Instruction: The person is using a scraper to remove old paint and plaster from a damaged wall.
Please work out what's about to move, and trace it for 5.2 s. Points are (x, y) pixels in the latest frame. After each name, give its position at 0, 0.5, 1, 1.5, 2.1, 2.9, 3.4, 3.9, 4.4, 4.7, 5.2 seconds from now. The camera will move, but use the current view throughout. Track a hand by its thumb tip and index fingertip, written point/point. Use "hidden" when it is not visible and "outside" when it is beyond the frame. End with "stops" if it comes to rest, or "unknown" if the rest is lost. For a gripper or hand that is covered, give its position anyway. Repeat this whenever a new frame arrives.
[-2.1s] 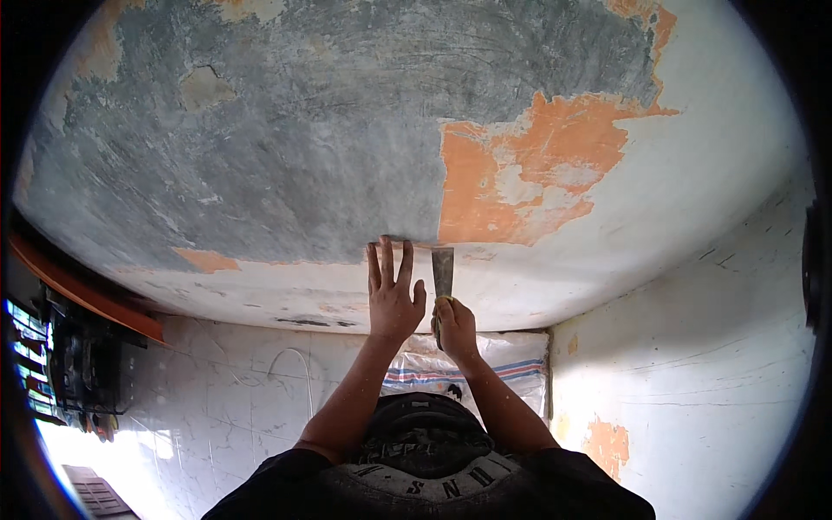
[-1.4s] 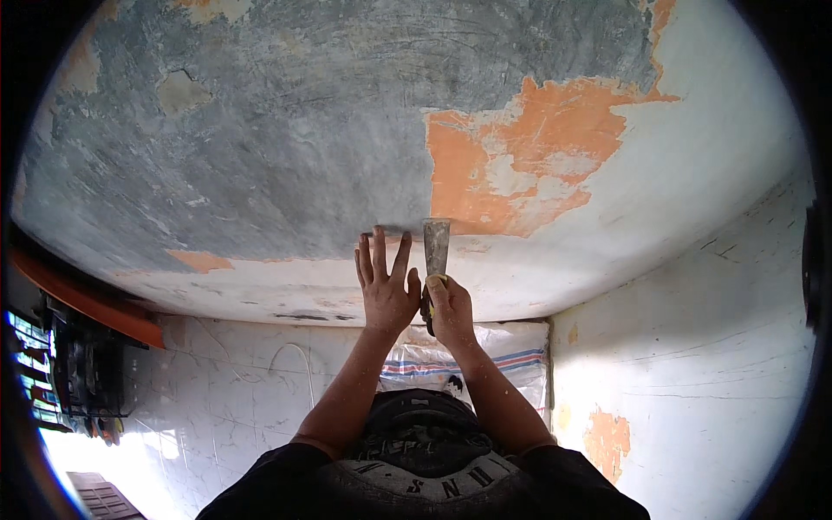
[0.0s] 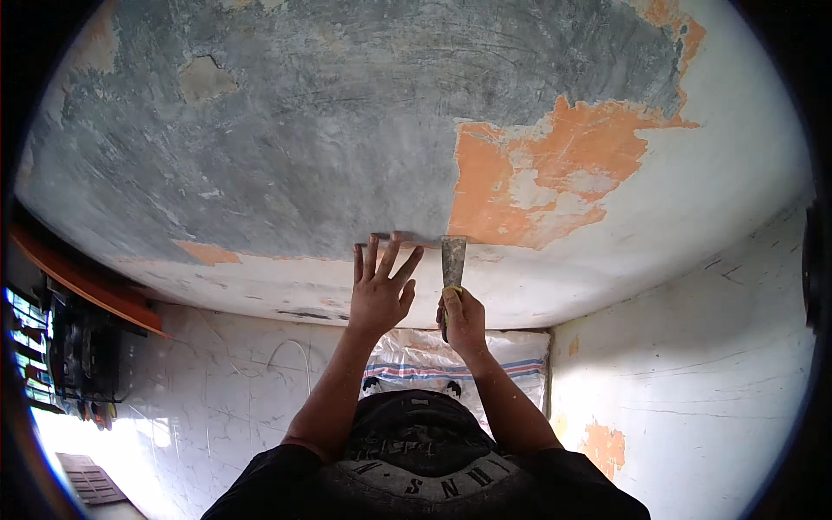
metal paint scraper with yellow-black handle: (451, 286) (446, 288) (451, 278) (449, 256) (447, 250) (447, 270) (442, 280) (439, 287) (450, 257) (443, 282) (447, 287)
left hand: (408, 280)/(421, 249) (409, 281)/(418, 251) (412, 265)/(420, 236) (402, 266)/(412, 231) (408, 257)/(422, 226) (410, 259)/(420, 223) (419, 268)/(414, 226) (417, 275)/(422, 234) (415, 279)/(420, 237) (419, 282)/(424, 241) unknown
right hand: (448, 287)/(441, 303) (442, 290)/(433, 304) (448, 281)/(440, 295) (445, 265)/(437, 281) (442, 260)/(433, 278) (444, 273)/(432, 290) (437, 280)/(428, 299) (435, 288)/(425, 308) (445, 266)/(436, 283) (442, 282)/(433, 301) (444, 289)/(436, 305)

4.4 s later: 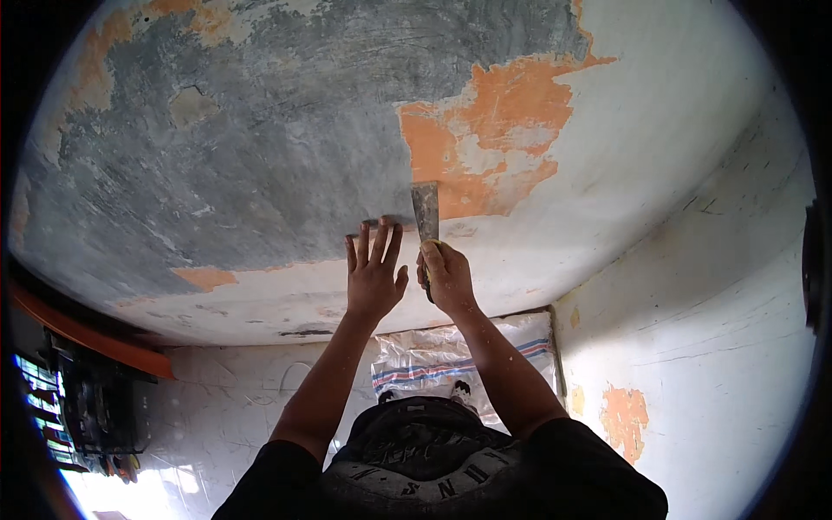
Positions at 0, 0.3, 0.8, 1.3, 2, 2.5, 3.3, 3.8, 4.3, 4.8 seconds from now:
metal paint scraper with yellow-black handle: (429, 239) (428, 266) (433, 271) (436, 268) (431, 275) (439, 255) (437, 251) (432, 272) (437, 273) (438, 255)
right hand: (425, 247)/(420, 266) (426, 265)/(421, 285) (429, 272)/(425, 289) (433, 266)/(429, 286) (430, 276)/(425, 298) (434, 258)/(433, 278) (433, 257)/(431, 275) (430, 270)/(428, 291) (434, 274)/(431, 294) (437, 256)/(434, 279)

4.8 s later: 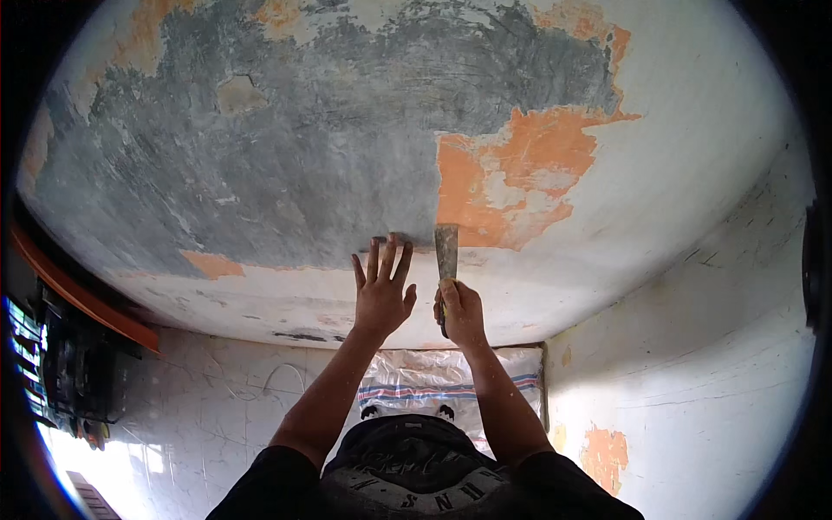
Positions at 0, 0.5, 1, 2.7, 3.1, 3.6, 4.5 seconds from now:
metal paint scraper with yellow-black handle: (447, 278) (438, 298) (446, 289) (446, 295) (448, 296) (441, 277) (450, 259)
right hand: (447, 279)/(440, 301) (436, 297)/(429, 317) (445, 289)/(439, 310) (445, 296)/(439, 313) (444, 298)/(440, 317) (440, 282)/(438, 300) (446, 264)/(442, 287)

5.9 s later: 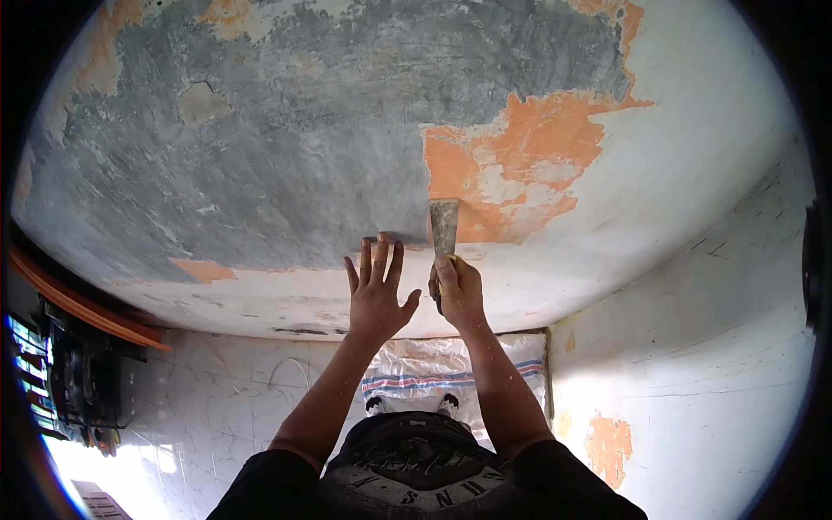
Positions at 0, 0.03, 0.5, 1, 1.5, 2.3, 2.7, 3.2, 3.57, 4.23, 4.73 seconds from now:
metal paint scraper with yellow-black handle: (443, 255) (443, 258) (442, 281) (437, 300) (433, 278) (438, 265) (439, 289) (437, 292) (439, 291) (437, 257) (438, 256)
right hand: (440, 261)/(435, 284) (440, 260)/(434, 283) (440, 276)/(436, 299) (433, 300)/(429, 320) (430, 281)/(425, 300) (436, 268)/(429, 290) (437, 286)/(432, 307) (434, 292)/(428, 312) (436, 293)/(433, 312) (433, 262)/(429, 283) (433, 261)/(431, 282)

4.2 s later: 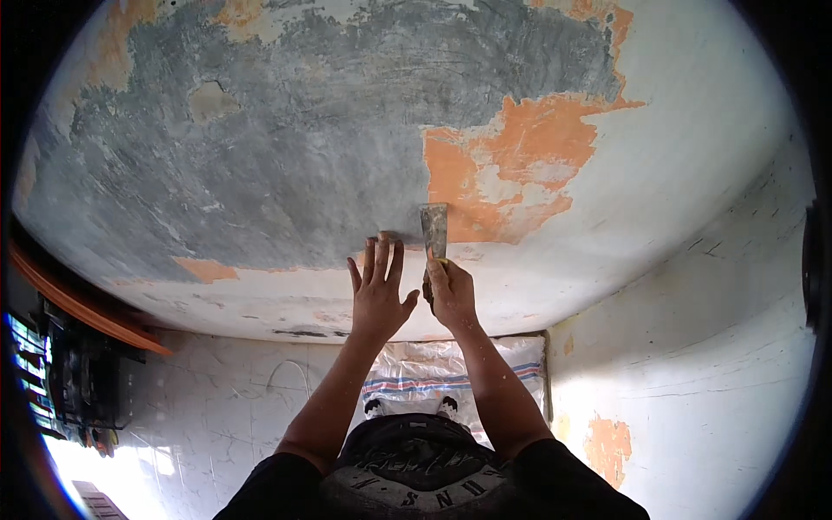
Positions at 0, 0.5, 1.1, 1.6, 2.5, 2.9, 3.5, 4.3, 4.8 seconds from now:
metal paint scraper with yellow-black handle: (435, 257) (436, 256) (434, 265) (433, 277) (436, 292) (436, 266) (435, 293) stops
right hand: (432, 262)/(427, 283) (432, 261)/(429, 282) (432, 269)/(426, 290) (432, 278)/(426, 301) (432, 290)/(429, 311) (432, 269)/(428, 289) (431, 291)/(425, 310) (432, 292)/(426, 313) (435, 296)/(431, 315)

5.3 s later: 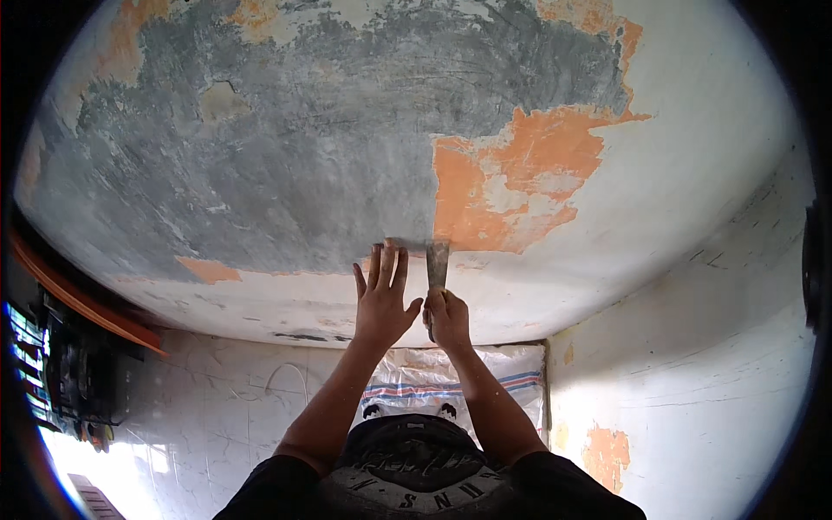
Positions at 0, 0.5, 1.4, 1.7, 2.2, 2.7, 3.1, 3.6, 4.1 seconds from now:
metal paint scraper with yellow-black handle: (437, 289) (435, 269) (437, 276) (439, 289) (436, 306) (438, 294) (439, 274) stops

